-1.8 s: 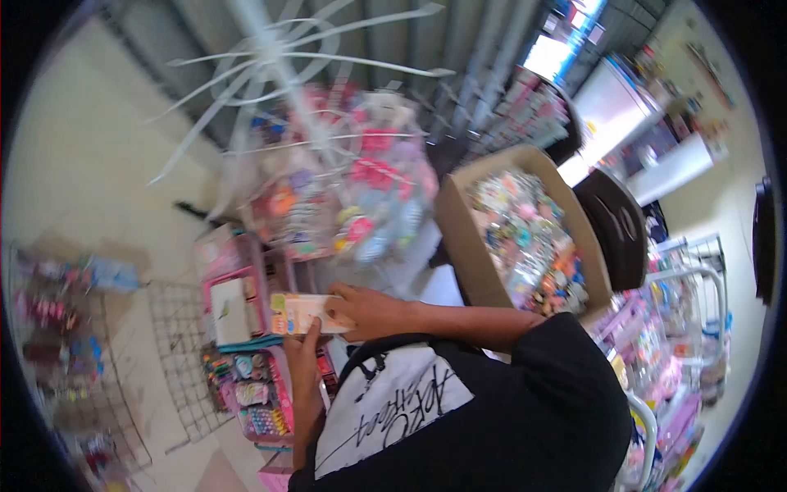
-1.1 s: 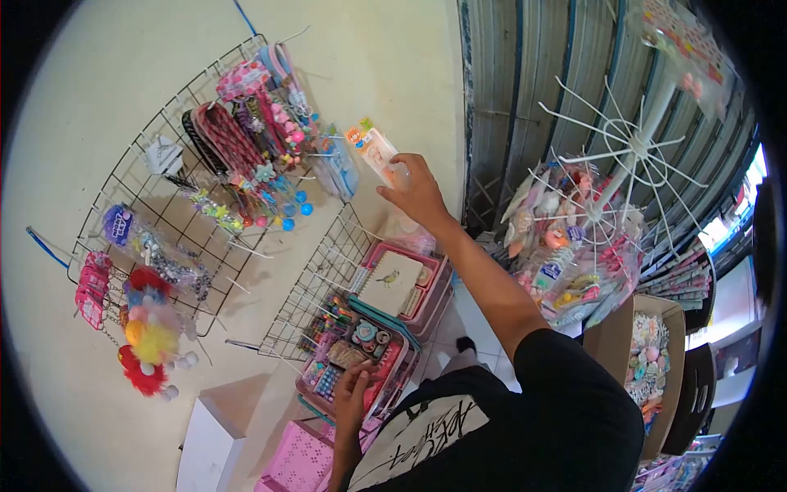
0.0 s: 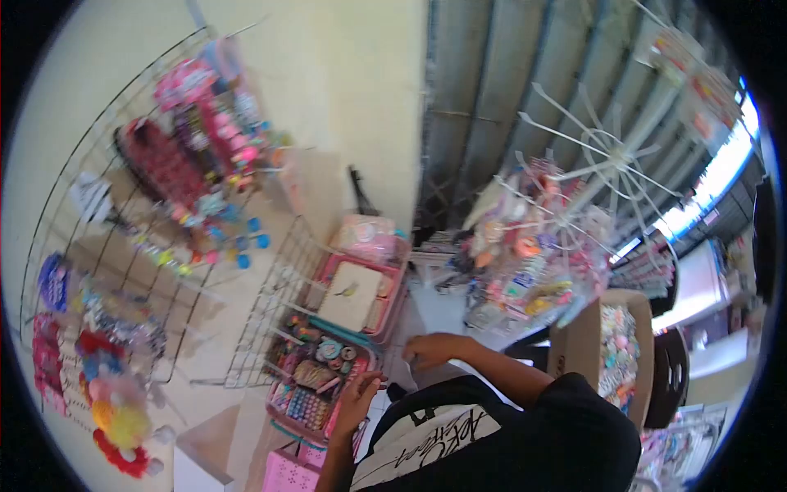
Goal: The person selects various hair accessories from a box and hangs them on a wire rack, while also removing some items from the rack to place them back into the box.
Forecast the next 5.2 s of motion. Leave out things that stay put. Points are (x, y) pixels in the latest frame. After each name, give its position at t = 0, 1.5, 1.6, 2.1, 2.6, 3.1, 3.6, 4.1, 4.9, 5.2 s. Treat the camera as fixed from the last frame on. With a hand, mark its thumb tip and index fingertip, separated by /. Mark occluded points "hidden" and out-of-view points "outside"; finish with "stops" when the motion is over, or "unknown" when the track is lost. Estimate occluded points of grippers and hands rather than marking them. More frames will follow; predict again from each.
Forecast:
cow-print packet of blue hair ties: hidden (601, 386) (605, 385) (623, 358) (573, 346) (582, 357) (514, 348) (360, 396) (344, 380) (342, 377)
cow-print packet of pastel hair ties: hidden hidden hidden hidden (603, 381) (648, 332) (529, 337) (366, 274) (299, 197) (270, 195)
left hand: (376, 381)/(380, 373) (584, 383)/(607, 365) (586, 382)/(608, 364) (616, 371)/(612, 365) (580, 356)/(577, 356) (586, 363)/(587, 359) (522, 360)/(518, 355) (375, 398)/(369, 390) (351, 384)/(348, 389) (348, 378)/(347, 390)
right hand: (418, 369)/(403, 357) (609, 383)/(610, 378) (614, 381)/(614, 378) (646, 350)/(641, 351) (609, 389)/(610, 377) (642, 347)/(642, 341) (524, 340)/(518, 334) (372, 260)/(362, 264) (300, 179)/(295, 188) (252, 187)/(256, 183)

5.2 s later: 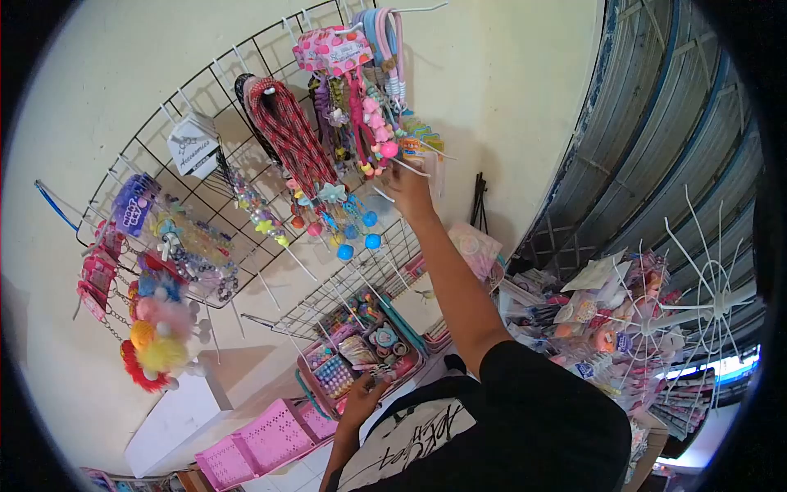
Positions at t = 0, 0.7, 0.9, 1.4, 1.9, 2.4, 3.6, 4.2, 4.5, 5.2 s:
cow-print packet of blue hair ties: (384, 374) (383, 323) (410, 288) (437, 200) (397, 183) (387, 195) stops
cow-print packet of dusty pink hair ties: hidden hidden hidden hidden hidden hidden (577, 491) (603, 491) (615, 481) (580, 447)
left hand: (388, 379)/(381, 387) (369, 326)/(387, 320) (382, 313)/(392, 299) (392, 338)/(397, 322) (385, 342)/(390, 327) (379, 368)/(387, 355) outside/(602, 488) outside/(606, 485) (612, 490)/(607, 489) (584, 454)/(581, 456)
right hand: (379, 168)/(385, 164) (391, 350)/(383, 319) (413, 310)/(411, 279) (429, 235)/(439, 200) (384, 202)/(387, 167) (403, 287)/(410, 255) outside/(589, 487) outside outside outside

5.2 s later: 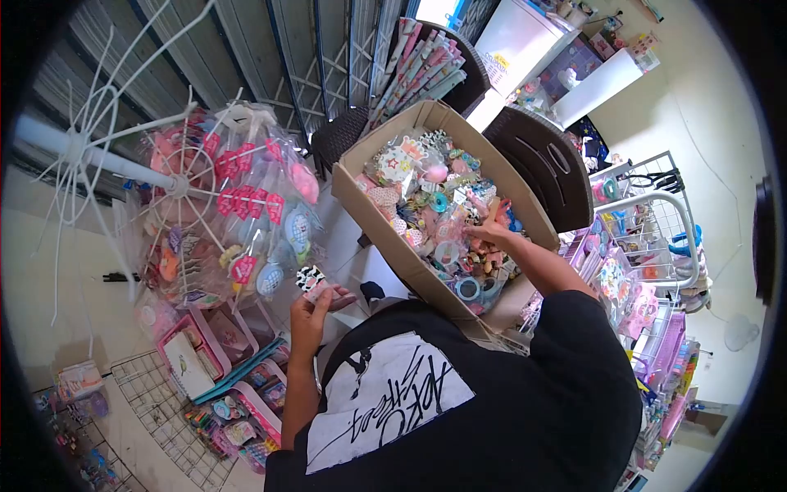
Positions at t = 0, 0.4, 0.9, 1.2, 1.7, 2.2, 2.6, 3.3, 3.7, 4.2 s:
cow-print packet of dusty pink hair ties: (321, 289) (295, 307) (321, 298) (298, 320) (239, 389) (218, 457) (219, 461) (219, 451) (199, 453) (166, 429)
cow-print packet of mauve hair ties: (459, 221) (459, 221) (361, 256) (313, 300) (242, 373) (140, 412) (74, 400) (84, 413) stops
left hand: (328, 290)/(337, 287) (299, 310)/(310, 307) (331, 301)/(339, 292) (298, 317)/(301, 310) (228, 393)/(226, 383) (212, 467)/(209, 452) (211, 468)/(207, 454) (211, 455)/(208, 446) (184, 467)/(181, 449) (166, 446)/(163, 430)
right hand: (463, 232)/(478, 241) (467, 226)/(488, 195) (378, 246)/(380, 227) (320, 304)/(316, 287) (257, 389)/(231, 370) (150, 424)/(132, 413) (86, 408)/(69, 403) (93, 421)/(76, 412) (140, 436)/(131, 431) (169, 439)/(149, 441)

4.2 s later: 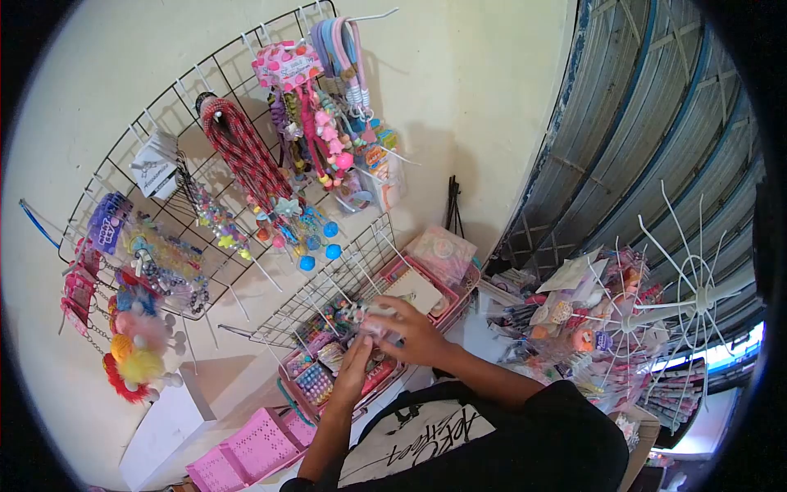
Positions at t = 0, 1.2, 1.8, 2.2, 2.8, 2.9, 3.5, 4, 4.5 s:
cow-print packet of dusty pink hair ties: (373, 323) (353, 200) stops
cow-print packet of peach hair ties: hidden hidden hidden hidden (573, 481) (580, 483) (593, 487) (564, 467) (569, 470)
left hand: (366, 339)/(375, 324) (344, 375)/(348, 358) (459, 416)/(465, 411) (546, 474)/(554, 462) (565, 486)/(588, 482) (565, 486)/(588, 481) (608, 465)/(597, 480) (580, 455)/(576, 459) (584, 458)/(582, 464)
right hand: (380, 344)/(368, 317) (355, 239)/(359, 207) (468, 432)/(472, 421) (634, 473)/(632, 465) (569, 491)/(582, 475) outside/(587, 477) outside/(603, 489) outside/(580, 484) (623, 484)/(622, 476)

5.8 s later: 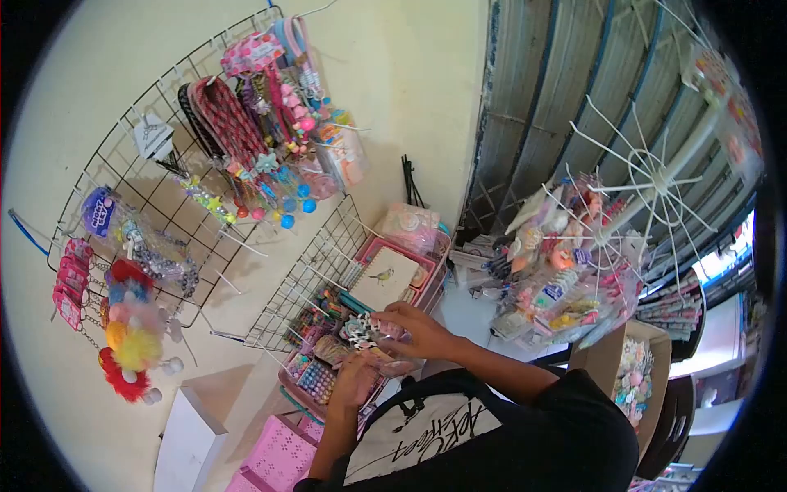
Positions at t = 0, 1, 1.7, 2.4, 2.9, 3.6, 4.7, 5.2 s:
cow-print packet of peach hair ties: (376, 352) (355, 327) (361, 322) (372, 220) (366, 178) (321, 179) stops
cow-print packet of pink hair ties: (384, 330) (365, 163) (320, 165) (316, 165) (316, 165) hidden hidden hidden
left hand: (365, 353)/(378, 349) (347, 324)/(359, 318) (350, 323)/(365, 310) (336, 279)/(335, 258) (338, 307)/(340, 288) (333, 334)/(337, 316) (589, 406)/(595, 393) (601, 413)/(612, 401)
right hand: (389, 346)/(374, 317) (361, 187)/(360, 152) (329, 189)/(328, 162) (364, 244)/(352, 211) (359, 194)/(356, 160) (328, 197)/(324, 169) (646, 380)/(647, 375) (619, 420)/(620, 409)

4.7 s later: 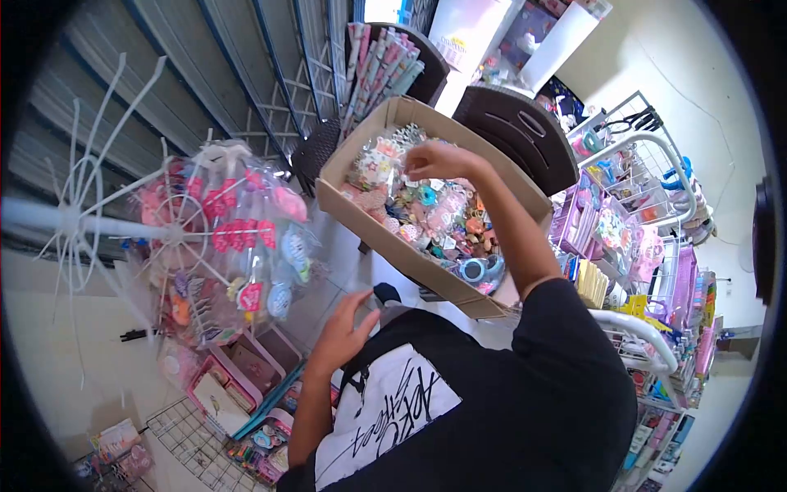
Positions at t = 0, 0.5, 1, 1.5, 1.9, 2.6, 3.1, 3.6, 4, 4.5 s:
cow-print packet of coral hair ties with pink card: (443, 212) (438, 210) (411, 221) (362, 255) (371, 260) (278, 351) (247, 460) (267, 479) (251, 474) (233, 476)
cow-print packet of lilac hair ties: hidden hidden (459, 184) (448, 203) (473, 159) (278, 346) (240, 448) (121, 477) (121, 470) (133, 482)
left hand: (376, 315)/(370, 291) (411, 276)/(407, 250) (387, 229)/(402, 228) (345, 271)/(347, 266) (350, 274)/(354, 262) (302, 356)/(302, 357) (262, 447)/(260, 443) (272, 478)/(273, 473) (258, 476)/(260, 470) (253, 476)/(245, 471)
right hand: (411, 183)/(408, 175) (456, 213)/(441, 207) (428, 243)/(414, 235) (454, 220)/(445, 212) (468, 144)/(457, 134) (295, 364)/(277, 346) (250, 450)/(239, 434) (130, 471)/(111, 465) (134, 466)/(115, 464) (154, 478)/(136, 469)

